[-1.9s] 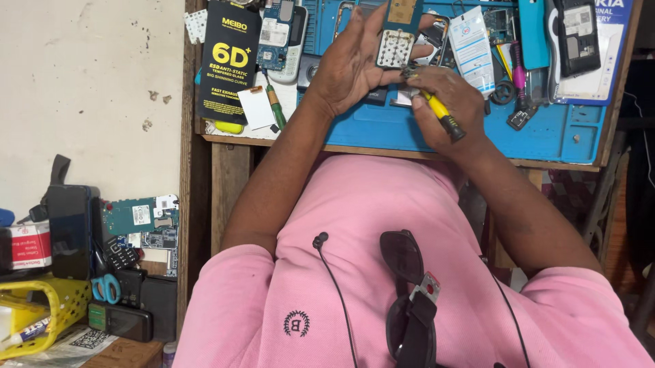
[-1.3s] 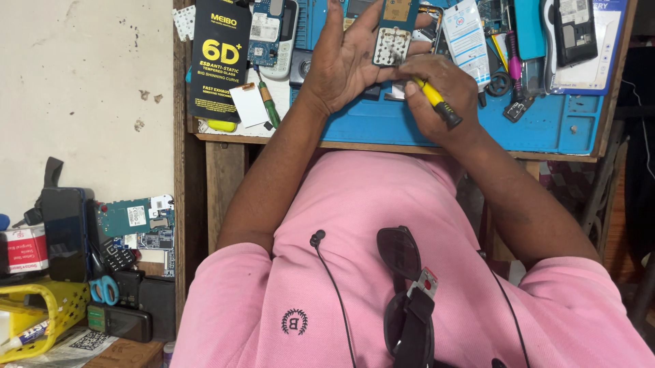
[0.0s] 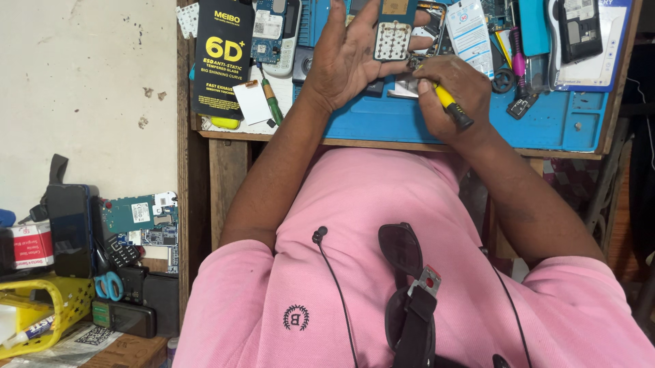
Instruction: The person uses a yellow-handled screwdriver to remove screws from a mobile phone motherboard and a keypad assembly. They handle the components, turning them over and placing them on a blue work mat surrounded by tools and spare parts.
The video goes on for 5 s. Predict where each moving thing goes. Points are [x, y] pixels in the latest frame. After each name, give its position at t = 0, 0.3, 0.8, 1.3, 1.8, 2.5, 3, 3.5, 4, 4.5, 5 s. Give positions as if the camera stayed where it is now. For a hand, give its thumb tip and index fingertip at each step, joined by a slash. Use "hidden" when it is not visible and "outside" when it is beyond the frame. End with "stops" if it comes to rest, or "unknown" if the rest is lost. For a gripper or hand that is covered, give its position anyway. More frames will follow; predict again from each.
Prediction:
yellow-handled screwdriver: [444, 97] [443, 97] [438, 101] [446, 97] [448, 108] [532, 36] [510, 3] [488, 27] [482, 16] [473, 26] [491, 3]
green phone motherboard with white keypad sheet: [395, 19] [396, 19] [396, 21] [390, 17] [382, 16] [406, 21] [399, 19] [412, 29] [410, 29] [408, 23] [397, 17]
left hand: [328, 7]/outside [330, 5]/outside [331, 6]/outside [367, 8]/outside [387, 19]/outside [403, 44]/outside [404, 32]/outside [413, 44]/[426, 3] [414, 44]/[428, 2] [411, 41]/outside [406, 24]/outside
right hand: [424, 83]/[420, 76] [424, 82]/[419, 77] [413, 85]/[409, 80] [425, 83]/[421, 73] [426, 92]/[423, 82] [532, 10]/[502, 8] outside [450, 15]/[452, 2] [447, 7]/outside [440, 17]/[439, 0] [455, 0]/outside

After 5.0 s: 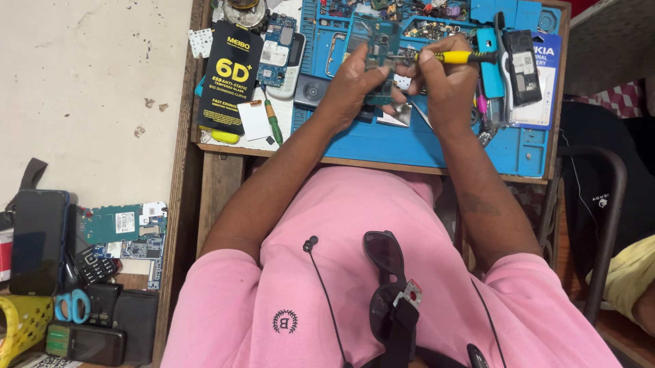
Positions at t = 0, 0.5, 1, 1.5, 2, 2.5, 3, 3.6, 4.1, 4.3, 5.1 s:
left hand: [388, 67]/[391, 47] [393, 66]/[388, 41] [387, 63]/[386, 41] [387, 60]/[388, 44] [386, 62]/[388, 42] [392, 67]/[398, 42] [395, 70]/[401, 43] [396, 72]/[403, 46] [396, 70]/[403, 42] [397, 72]/[404, 44] [398, 76]/[406, 53]
right hand: [426, 53]/[429, 52] [415, 60]/[420, 63] [414, 62]/[417, 64] [414, 63]/[417, 64] [419, 65]/[421, 64] [434, 53]/[435, 46] [435, 52]/[434, 45] [436, 50]/[435, 45] [434, 50]/[434, 44] [428, 54]/[429, 46] [424, 55]/[422, 48]

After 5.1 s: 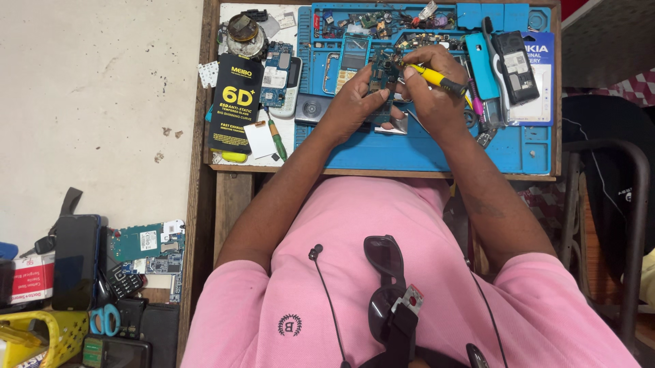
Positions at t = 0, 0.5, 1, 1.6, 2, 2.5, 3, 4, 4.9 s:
yellow-handled screwdriver: [432, 77] [431, 76] [427, 80] [428, 80] [430, 79] [427, 83] [423, 85] [420, 84] [424, 80]
right hand: [409, 71]/[407, 64] [408, 72]/[405, 65] [405, 75]/[402, 67] [406, 75]/[402, 69] [408, 76]/[406, 71] [404, 78]/[403, 74] [400, 82]/[399, 80] [397, 79]/[397, 81] [400, 75]/[400, 76]

